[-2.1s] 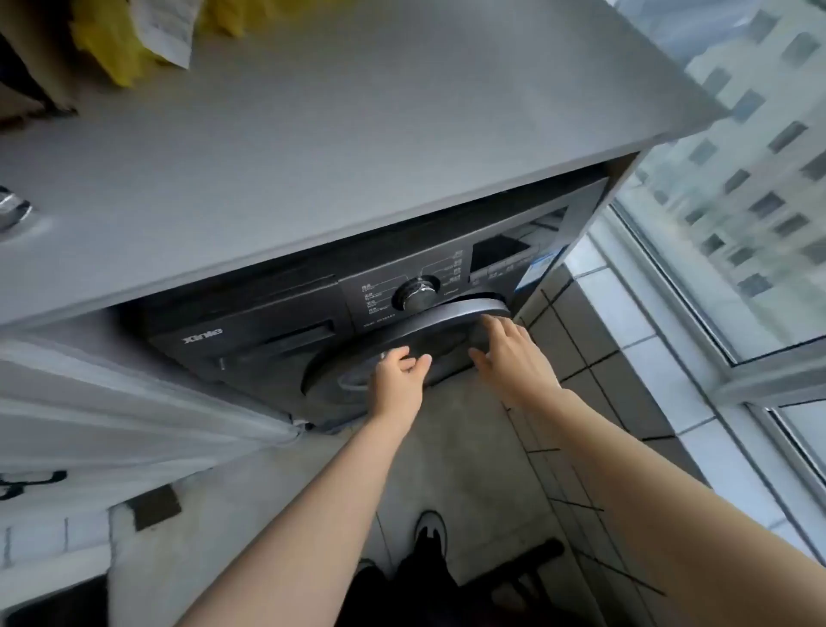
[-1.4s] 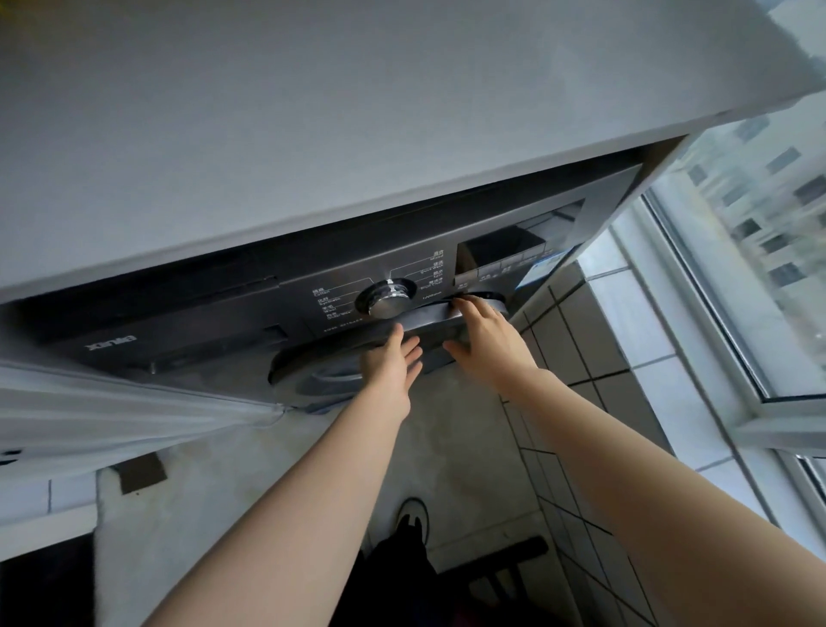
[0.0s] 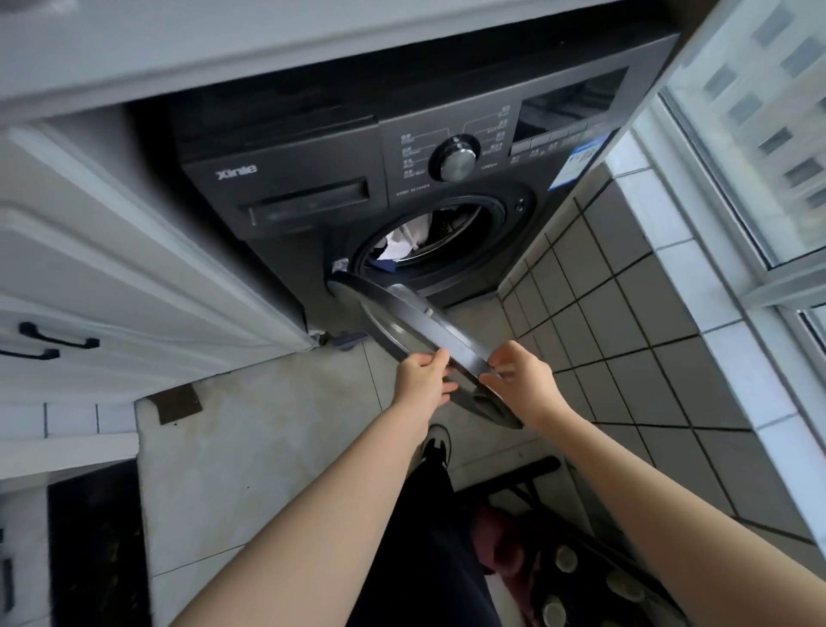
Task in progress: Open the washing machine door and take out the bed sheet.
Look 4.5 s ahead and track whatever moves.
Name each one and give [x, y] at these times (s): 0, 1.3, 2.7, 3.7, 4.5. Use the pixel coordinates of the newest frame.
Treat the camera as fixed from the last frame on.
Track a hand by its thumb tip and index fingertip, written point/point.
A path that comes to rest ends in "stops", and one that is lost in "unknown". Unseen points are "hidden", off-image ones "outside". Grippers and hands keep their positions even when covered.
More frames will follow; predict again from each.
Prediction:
round washing machine door: [419, 346] [321, 389] [278, 386] stops
pink bed sheet with navy trim: [403, 242] [403, 242] [403, 242] [405, 243] [422, 266]
left hand: [445, 349]/[445, 359] [246, 445]/[247, 440] [407, 259]/[413, 232] [407, 285]/[403, 293] [404, 285]/[394, 287]
right hand: [484, 377]/[493, 366] [274, 477]/[290, 453] [439, 282]/[445, 251] [424, 248]/[433, 264] [442, 282]/[453, 275]

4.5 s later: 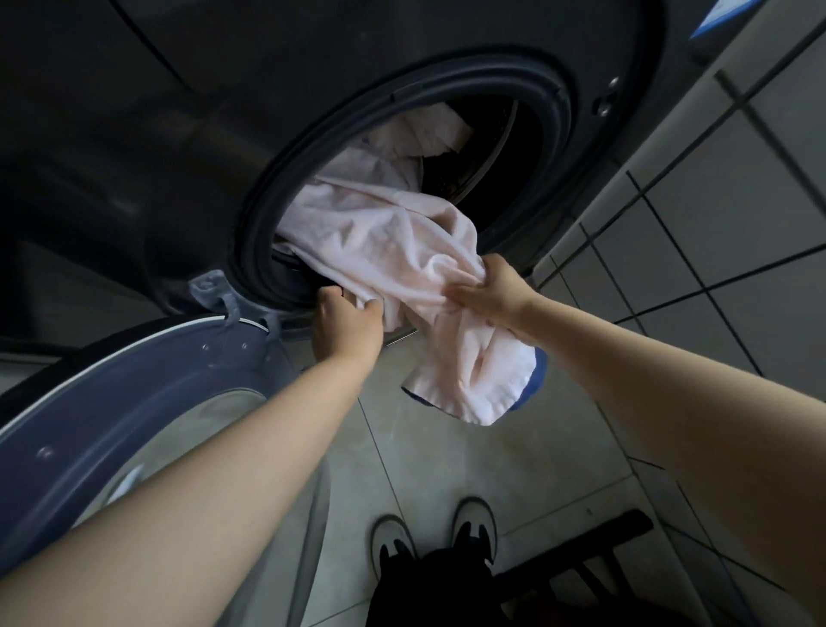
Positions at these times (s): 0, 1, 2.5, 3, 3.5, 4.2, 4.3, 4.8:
pink bed sheet with navy trim: [407, 259] [376, 316] [408, 340] [413, 369] [406, 339] [396, 316] [392, 319] [373, 344]
left hand: [374, 300]/[359, 304] [340, 354]/[338, 362] [399, 403]/[385, 385] [370, 456]/[381, 436] [401, 383]/[404, 381] [385, 369]/[379, 369] [380, 372]/[374, 371] [407, 367]/[397, 381]
right hand: [447, 285]/[466, 268] [424, 265]/[481, 252] [489, 348]/[467, 338] [438, 329]/[441, 341] [477, 321]/[499, 348] [495, 352]/[492, 350] [480, 355]/[496, 370] [427, 482]/[439, 484]

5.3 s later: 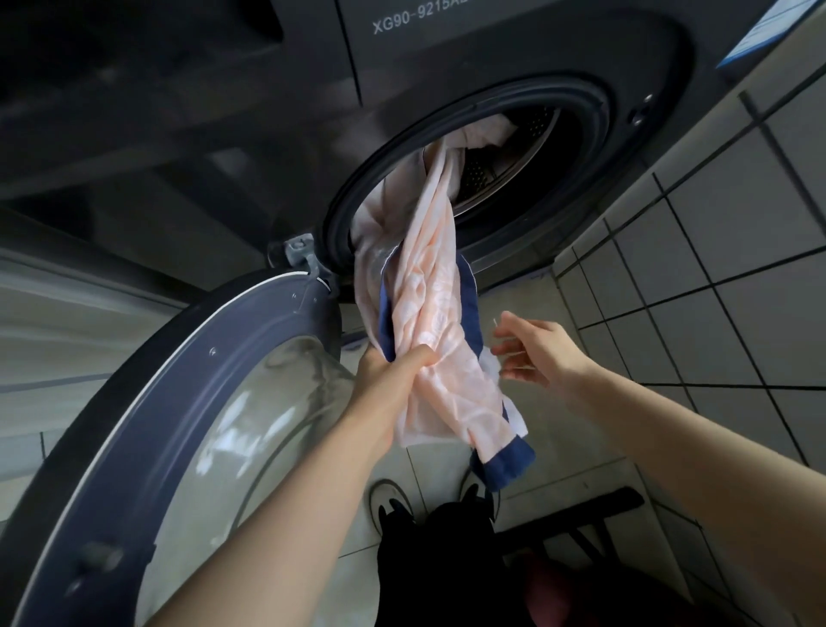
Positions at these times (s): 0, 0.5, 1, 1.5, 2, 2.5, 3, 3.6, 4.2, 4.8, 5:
round washing machine door: [239, 459] [239, 459] [239, 459] [239, 459] [239, 459] [239, 459] [239, 459] [239, 459] [239, 459] [176, 460] [134, 449]
pink bed sheet with navy trim: [423, 310] [421, 330] [423, 329] [430, 315] [445, 330] [469, 336] [450, 305] [429, 343] [393, 403] [348, 412] [346, 412]
left hand: [433, 354]/[418, 340] [429, 374]/[415, 365] [421, 373]/[404, 352] [463, 400]/[448, 333] [440, 388]/[457, 398] [390, 301]/[435, 318] [502, 316]/[446, 321] [436, 414]/[393, 328] [347, 486]/[349, 493] [271, 496]/[296, 497] [275, 492]/[295, 515]
right hand: [500, 315]/[493, 340] [467, 322]/[462, 327] [490, 332]/[479, 320] [432, 332]/[440, 345] [469, 345]/[471, 318] [492, 356]/[508, 294] [498, 419]/[471, 356] [457, 405]/[412, 292] [398, 442]/[332, 368] [366, 418]/[330, 364] [380, 393]/[363, 365]

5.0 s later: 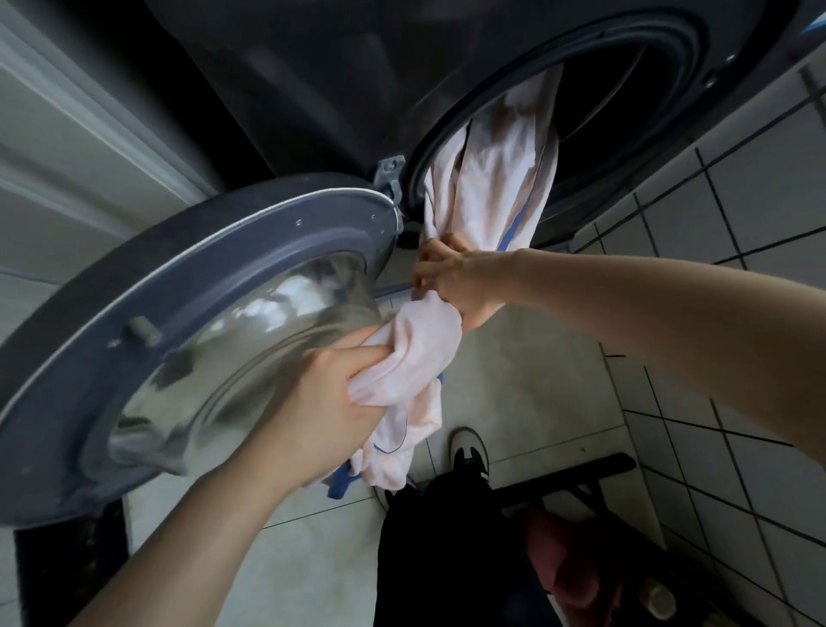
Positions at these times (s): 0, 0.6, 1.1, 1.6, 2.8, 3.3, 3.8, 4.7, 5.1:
round washing machine door: [226, 346] [180, 276] stops
pink bed sheet with navy trim: [426, 330] [447, 301] [480, 311] [460, 310] [379, 354] [394, 345] [411, 347] [414, 341] [419, 334]
left hand: [389, 378]/[421, 391] [370, 360]/[407, 334] [384, 422]/[449, 381] [454, 414]/[426, 284] [332, 431]/[315, 402] [318, 414]/[302, 376] [340, 453]/[339, 342] [412, 367]/[384, 310] [386, 407]/[376, 361]
right hand: [439, 326]/[419, 301] [536, 287]/[488, 253] [507, 290]/[481, 281] [494, 320]/[476, 303] [423, 340]/[381, 314] [461, 309]/[452, 297] [509, 283]/[512, 288] [427, 367]/[389, 313] [461, 328]/[396, 285]

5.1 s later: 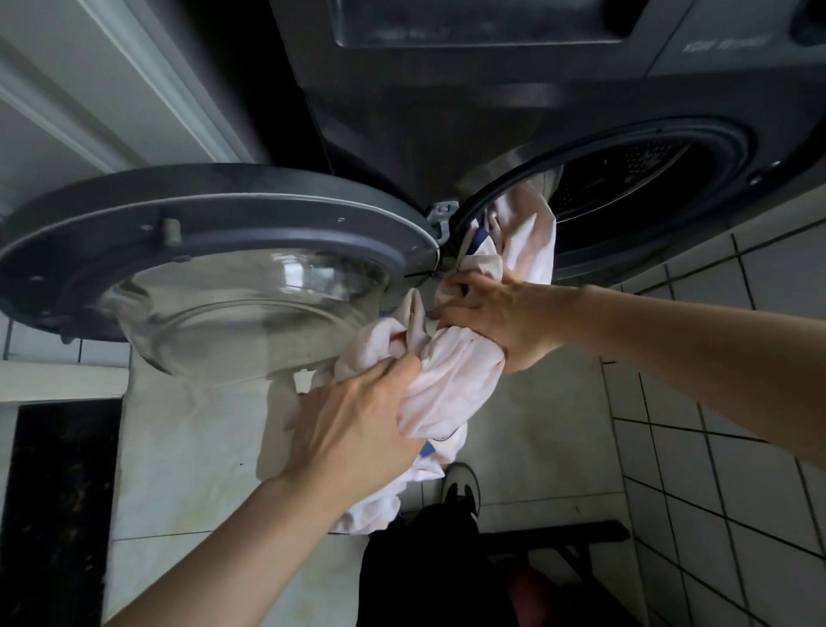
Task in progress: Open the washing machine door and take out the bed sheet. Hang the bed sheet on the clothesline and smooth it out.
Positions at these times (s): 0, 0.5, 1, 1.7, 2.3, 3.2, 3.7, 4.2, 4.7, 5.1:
pink bed sheet with navy trim: [445, 368] [422, 369] [415, 362] [411, 403] [403, 400] [428, 399] [412, 389] [402, 405] [382, 386] [273, 433]
left hand: [407, 433]/[405, 387] [352, 452]/[345, 408] [333, 445]/[334, 371] [333, 468]/[344, 391] [426, 447]/[375, 330] [367, 446]/[362, 390] [321, 447]/[317, 405] [302, 452]/[312, 391] [255, 449]/[237, 372] [16, 562]/outside
right hand: [484, 369]/[429, 317] [474, 348]/[459, 316] [496, 320]/[481, 299] [523, 363]/[449, 371] [414, 391]/[396, 352] [476, 400]/[427, 333] [470, 368]/[410, 307] [483, 372]/[474, 355] [556, 284]/[469, 253] [650, 252]/[456, 273]

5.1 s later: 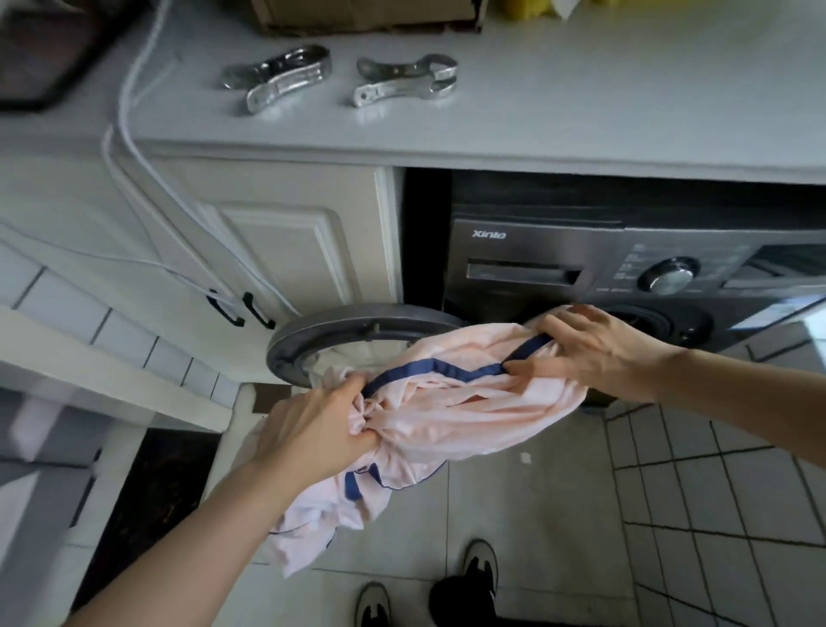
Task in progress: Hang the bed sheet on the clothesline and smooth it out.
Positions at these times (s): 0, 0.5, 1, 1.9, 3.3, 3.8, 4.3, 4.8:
pink bed sheet with navy trim: [445, 401] [412, 376] [492, 322] hidden hidden hidden hidden hidden
left hand: [377, 422]/[367, 379] [320, 399]/[319, 342] [330, 312]/[324, 212] unknown
right hand: [569, 364]/[505, 361] [629, 334]/[522, 308] outside/[803, 122] unknown

